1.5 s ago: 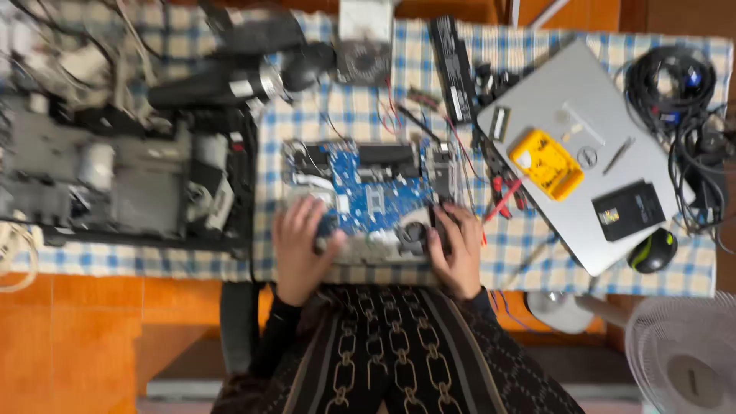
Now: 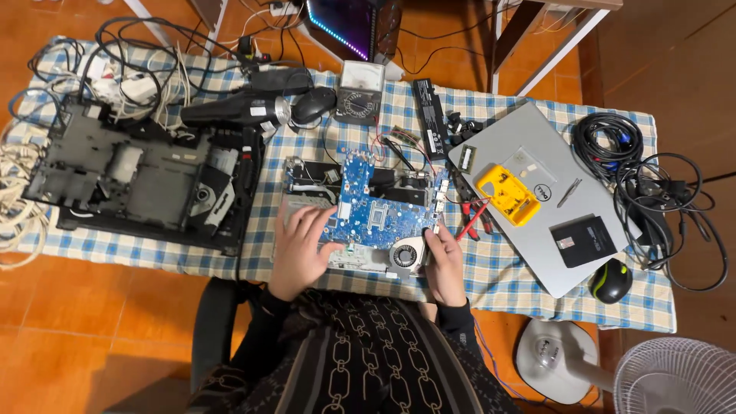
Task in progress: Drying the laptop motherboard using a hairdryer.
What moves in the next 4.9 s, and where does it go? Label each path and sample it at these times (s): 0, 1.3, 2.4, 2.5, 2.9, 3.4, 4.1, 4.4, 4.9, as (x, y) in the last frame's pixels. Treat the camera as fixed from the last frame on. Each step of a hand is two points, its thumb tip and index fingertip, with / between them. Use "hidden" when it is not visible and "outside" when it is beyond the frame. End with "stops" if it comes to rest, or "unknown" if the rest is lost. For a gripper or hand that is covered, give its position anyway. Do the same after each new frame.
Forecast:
blue laptop motherboard with cooling fan: (373, 210) (346, 133) (319, 120) stops
left hand: (343, 244)/(330, 208) (352, 166)/(359, 164) (322, 147)/(331, 147) (321, 146)/(329, 143) (319, 145)/(328, 141) (322, 146)/(329, 144) stops
right hand: (429, 235)/(423, 221) (409, 153)/(404, 139) (395, 154)/(388, 146) stops

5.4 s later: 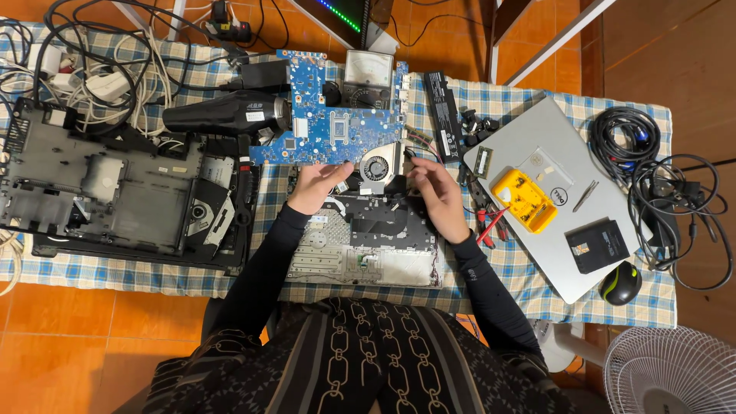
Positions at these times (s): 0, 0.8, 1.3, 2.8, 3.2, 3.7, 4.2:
blue laptop motherboard with cooling fan: (332, 129) (350, 138) (360, 142) (345, 145) (286, 151) outside outside
black hairdryer: (225, 115) (225, 115) (225, 115) (225, 115) (225, 115) (225, 115) (244, 122)
left hand: (348, 170)/(351, 173) (359, 178)/(362, 165) (369, 182)/(363, 189) (340, 188)/(365, 147) (241, 180)/(321, 164) (28, 240)/(96, 183) outside/(7, 222)
right hand: (418, 177)/(408, 165) (409, 198)/(405, 196) (409, 193)/(405, 181) (409, 211)/(400, 212) (396, 225)/(385, 225) (362, 217)/(359, 209) (239, 160)/(275, 148)

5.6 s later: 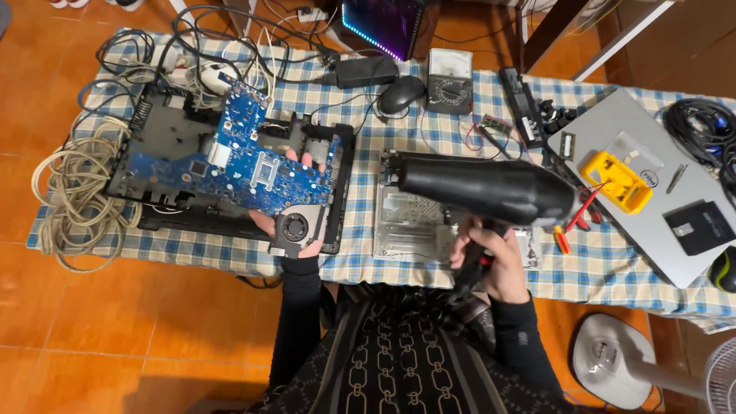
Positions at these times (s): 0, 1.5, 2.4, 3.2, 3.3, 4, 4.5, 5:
blue laptop motherboard with cooling fan: (253, 168) (296, 184) (310, 184) stops
black hairdryer: (492, 190) (473, 247) (488, 251) (488, 250) (487, 250) (480, 253) stops
left hand: (244, 208)/(271, 148) (272, 226)/(321, 168) (279, 225)/(330, 172) stops
right hand: (477, 229)/(477, 231) (454, 269)/(453, 264) (464, 268)/(462, 264) (464, 270)/(460, 267) (462, 270)/(459, 266) (459, 276)/(457, 264) stops

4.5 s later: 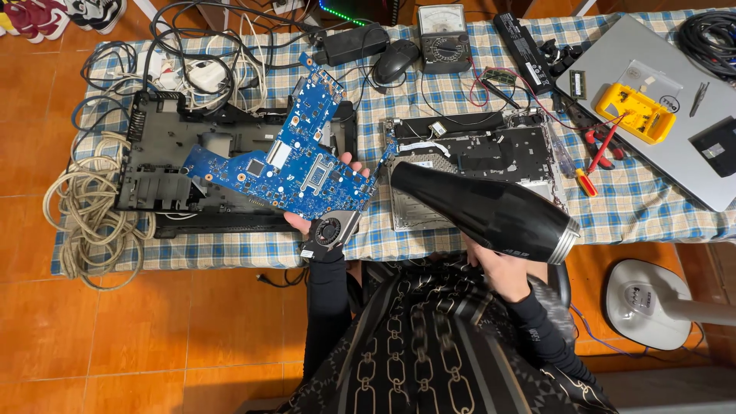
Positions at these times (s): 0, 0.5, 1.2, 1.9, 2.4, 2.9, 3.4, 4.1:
black hairdryer: (489, 213) (487, 214) (489, 212) (489, 212) (489, 212) (486, 211) (490, 211) (461, 237)
right hand: (470, 240)/(466, 228) (466, 241)/(461, 232) (468, 240)/(463, 231) (468, 239)/(463, 230) (469, 239)/(464, 232) (468, 238)/(463, 229) (466, 238)/(463, 234) (453, 269)/(444, 253)

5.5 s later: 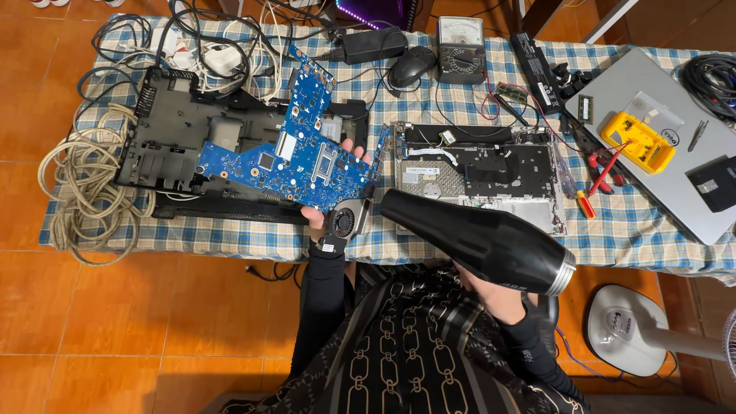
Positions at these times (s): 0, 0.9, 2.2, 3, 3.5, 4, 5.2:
blue laptop motherboard with cooling fan: (313, 159) (306, 154) (323, 157) (327, 157) (330, 155) (328, 159) (350, 170)
black hairdryer: (482, 240) (475, 244) (464, 256) (465, 254) (465, 246) (464, 248) (481, 235)
left hand: (305, 212)/(329, 144) (298, 210)/(323, 138) (326, 207)/(338, 137) (328, 210)/(348, 140) (330, 208)/(348, 141) (327, 210)/(346, 142) (335, 216)/(371, 157)
right hand: (457, 262)/(457, 254) (457, 268)/(455, 256) (453, 286)/(455, 283) (449, 282)/(450, 273) (464, 278)/(465, 262) (462, 279)/(465, 261) (459, 259)/(457, 249)

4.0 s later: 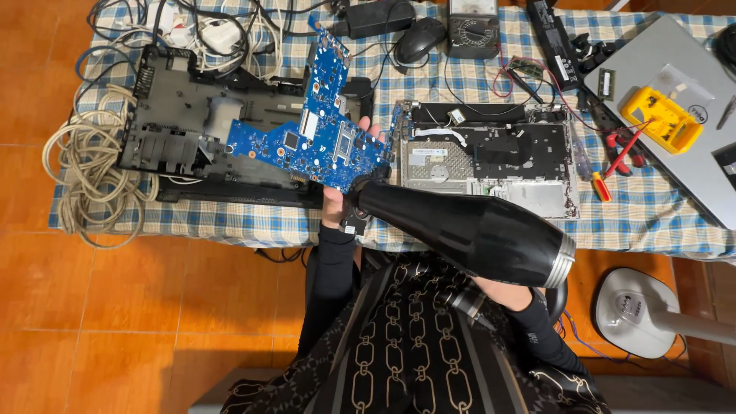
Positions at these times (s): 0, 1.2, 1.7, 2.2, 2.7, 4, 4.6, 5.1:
blue laptop motherboard with cooling fan: (331, 139) (354, 151) (362, 155) (360, 150) (362, 144) (351, 144) (340, 156) (344, 153)
black hairdryer: (471, 231) (490, 219) (494, 220) (504, 214) (493, 214) (507, 202) (502, 210) (508, 211)
left hand: (330, 192)/(349, 120) (338, 198)/(376, 136) (347, 203)/(375, 139) (340, 196)/(356, 165) (345, 194)/(363, 145) (343, 193)/(361, 157) (352, 199)/(360, 165) (349, 200)/(361, 168)
right hand: (469, 263)/(472, 244) (466, 243)/(465, 233) (473, 247)/(467, 237) (477, 241)/(464, 222) (470, 240)/(461, 228) (477, 234)/(476, 216) (472, 237)/(471, 248) (478, 239)/(475, 244)

